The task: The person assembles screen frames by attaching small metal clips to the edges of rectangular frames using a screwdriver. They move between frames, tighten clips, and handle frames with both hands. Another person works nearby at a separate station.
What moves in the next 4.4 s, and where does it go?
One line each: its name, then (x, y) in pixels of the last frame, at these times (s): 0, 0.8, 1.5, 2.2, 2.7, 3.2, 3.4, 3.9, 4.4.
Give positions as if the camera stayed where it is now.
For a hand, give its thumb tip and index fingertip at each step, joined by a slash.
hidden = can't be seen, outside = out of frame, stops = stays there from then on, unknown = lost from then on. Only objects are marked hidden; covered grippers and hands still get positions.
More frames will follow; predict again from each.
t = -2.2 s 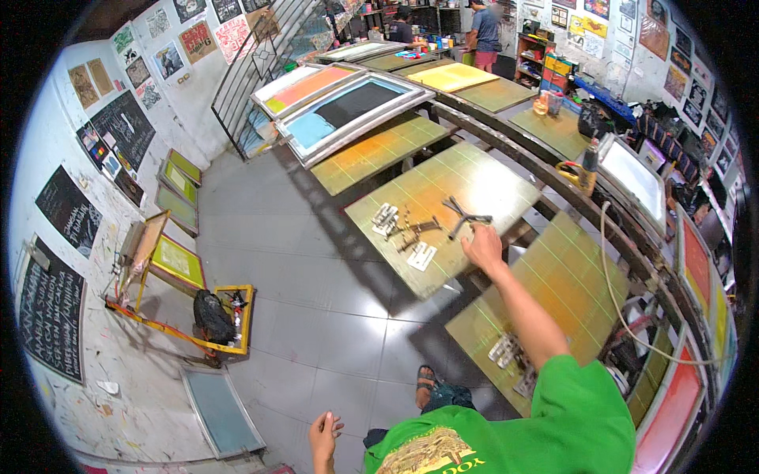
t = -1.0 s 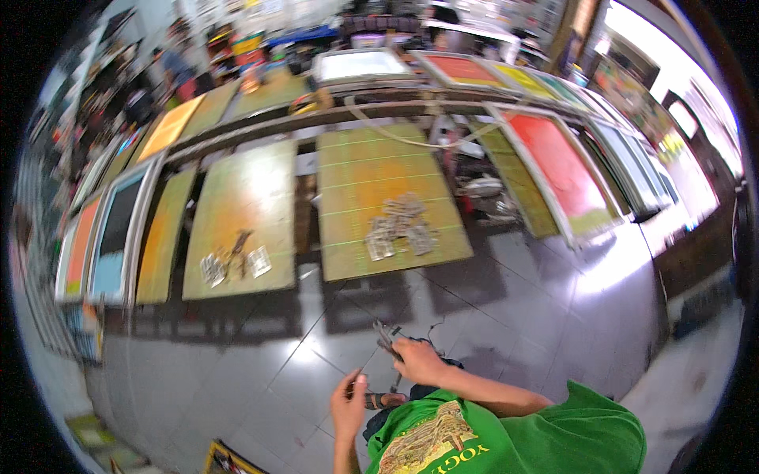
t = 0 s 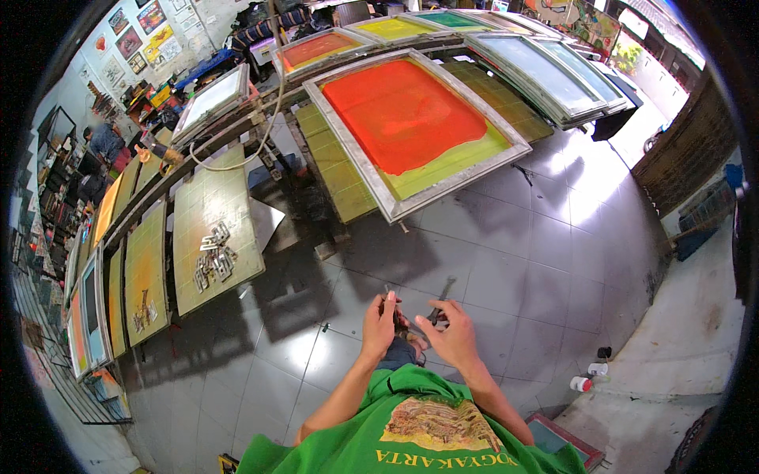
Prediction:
black Y-shaped socket wrench: (390, 310) (419, 266) (422, 257) (419, 256) stops
gray Y-shaped socket wrench: (438, 312) (442, 236) (413, 237) (407, 240) (404, 245) (404, 243) (404, 242) (408, 236) (413, 224)
left hand: (391, 295)/(400, 304) (410, 253)/(420, 259) (407, 248)/(423, 253) (402, 245)/(421, 251) stops
right hand: (420, 320)/(432, 304) (450, 244)/(446, 237) (417, 242)/(406, 236) (407, 244)/(396, 239) (403, 246)/(395, 246) (404, 246)/(393, 241) (406, 244)/(395, 240) (413, 240)/(409, 237) (419, 231)/(425, 228)

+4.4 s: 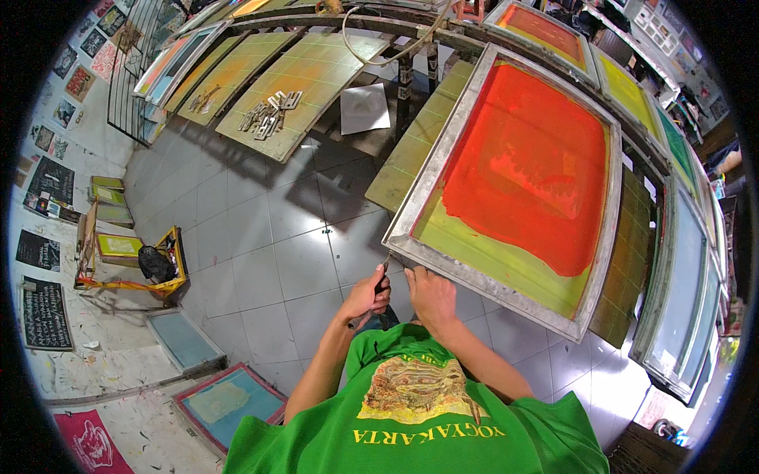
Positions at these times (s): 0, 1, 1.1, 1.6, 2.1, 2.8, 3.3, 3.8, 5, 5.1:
black Y-shaped socket wrench: (378, 288) (377, 288) (378, 289) (384, 286) (369, 305) (375, 302) (379, 286) stops
gray Y-shaped socket wrench: (408, 264) (404, 262) (404, 262) (410, 262) (410, 282) (410, 312) (392, 309) (402, 312) (387, 317) (390, 315)
left hand: (380, 265)/(382, 288) (381, 262)/(382, 288) (382, 262)/(382, 288) (388, 266)/(386, 289) (389, 272)/(387, 289) (386, 266)/(392, 283) (395, 285)/(394, 289) stops
right hand: (407, 274)/(418, 277) (405, 270)/(412, 258) (405, 270)/(411, 258) (410, 275)/(418, 275) (379, 250)/(383, 249) (404, 312)/(411, 323) (380, 319)/(394, 329) (388, 303)/(396, 320) (373, 307)/(381, 327) (374, 306)/(382, 326)

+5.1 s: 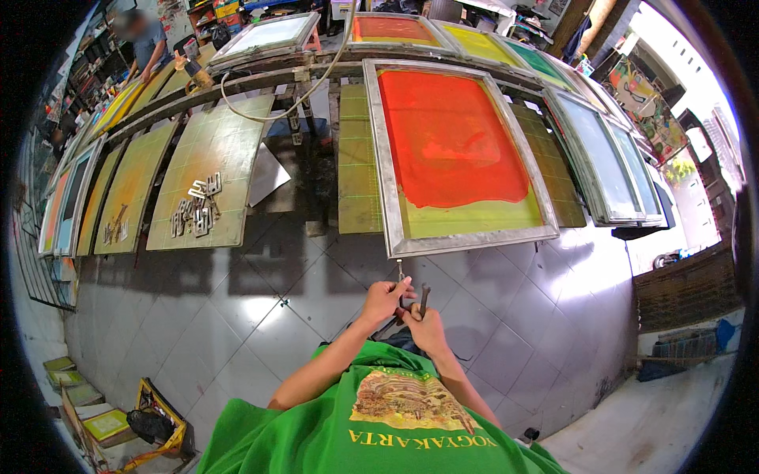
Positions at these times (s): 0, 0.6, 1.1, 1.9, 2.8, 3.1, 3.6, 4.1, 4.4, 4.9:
gray Y-shaped socket wrench: (421, 310) (424, 300) (413, 298) (425, 310) (433, 293) (430, 282) (433, 282) (424, 285) stops
left hand: (410, 280)/(412, 293) (405, 268)/(416, 279) (406, 271)/(415, 281) (403, 276)/(411, 280) (410, 279)/(413, 282) (413, 281)/(417, 278) (416, 279)/(406, 280) (409, 279)/(411, 286) (414, 280)/(407, 284) (409, 280)/(413, 279)
right hand: (403, 313)/(422, 323) (414, 289)/(406, 291) (403, 302)/(409, 304) (405, 305)/(403, 311) (415, 299)/(436, 301) (412, 293)/(428, 292) (416, 293)/(421, 291) (411, 297)/(433, 290) (404, 299)/(424, 298) (409, 298)/(427, 296)

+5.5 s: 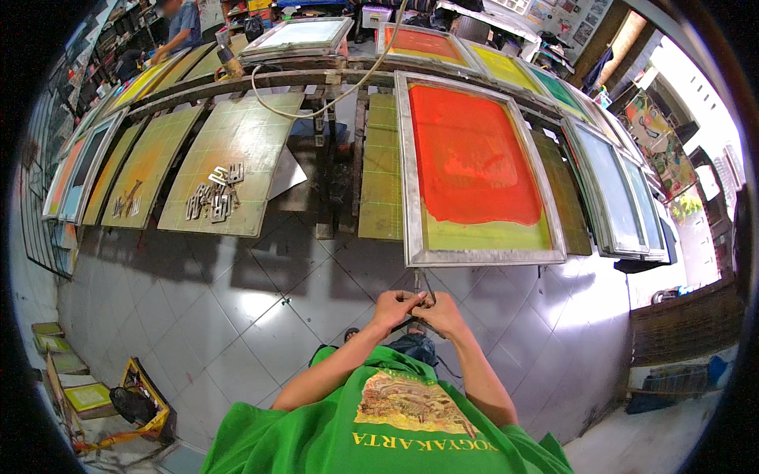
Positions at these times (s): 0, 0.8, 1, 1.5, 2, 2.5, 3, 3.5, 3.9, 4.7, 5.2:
right hand: (414, 312)/(420, 311) (419, 311)/(423, 310) (415, 312)/(419, 310) (421, 311)/(431, 312) (415, 312)/(426, 313) (428, 309)/(444, 300) (422, 309)/(431, 307) (418, 317)/(424, 311) (418, 313)/(433, 315) (411, 317)/(426, 314) (428, 319)/(443, 317)

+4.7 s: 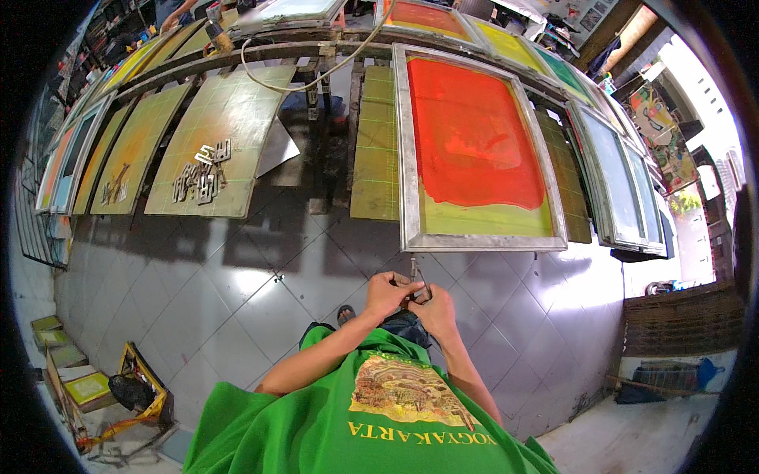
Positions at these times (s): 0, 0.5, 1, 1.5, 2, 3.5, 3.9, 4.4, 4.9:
black Y-shaped socket wrench: (410, 288) (413, 295) (409, 300) (409, 293) (407, 292) (416, 301) (416, 303) (426, 298) (426, 300)
gray Y-shaped socket wrench: (425, 294) (436, 290) (430, 290) (433, 293) (422, 294) (425, 308) (436, 317) (438, 305) (454, 306)
left hand: (421, 282)/(409, 286) (416, 282)/(422, 286) (420, 287)/(414, 294) (415, 285)/(421, 287) (418, 283)/(412, 287) (420, 295)/(424, 293) (428, 295)/(419, 299) (433, 290)/(430, 297) (435, 296)/(427, 294)
right hand: (406, 302)/(420, 299) (423, 304)/(438, 303) (409, 302)/(425, 300) (417, 299)/(433, 303) (405, 302)/(423, 303) (409, 316)/(431, 311) (413, 312)/(413, 317) (413, 305)/(424, 304) (441, 295)/(446, 297)

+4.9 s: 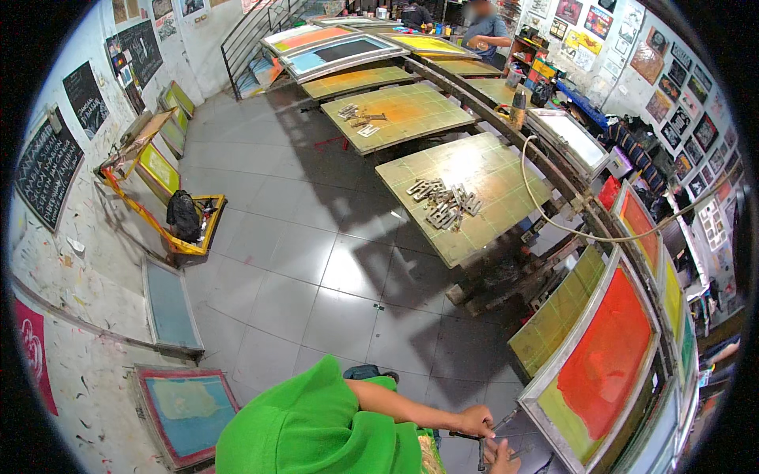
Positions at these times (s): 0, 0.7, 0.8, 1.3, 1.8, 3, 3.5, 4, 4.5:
black Y-shaped socket wrench: (482, 435) (474, 431) (472, 431) (483, 434) (482, 428) (481, 425) (476, 426) (471, 441) (466, 440)
gray Y-shaped socket wrench: (499, 455) (474, 453) (472, 452) (477, 442) (484, 461) (482, 438) (488, 436) (485, 440) (495, 433)
left hand: (491, 439)/(485, 432) (488, 436)/(483, 429) (489, 436)/(483, 429) (493, 436)/(488, 438) (497, 430)/(487, 434) (493, 425)/(484, 424) (489, 424)/(485, 427) (466, 459)/(468, 431) (474, 444)/(467, 452)
right hand: (504, 442)/(498, 445) (478, 441)/(473, 436) (472, 445)/(468, 438) (466, 438)/(479, 442) (492, 449)/(480, 449) (476, 434)/(468, 439) (473, 433)/(472, 435) (475, 428)/(482, 432) (493, 422)/(484, 422)

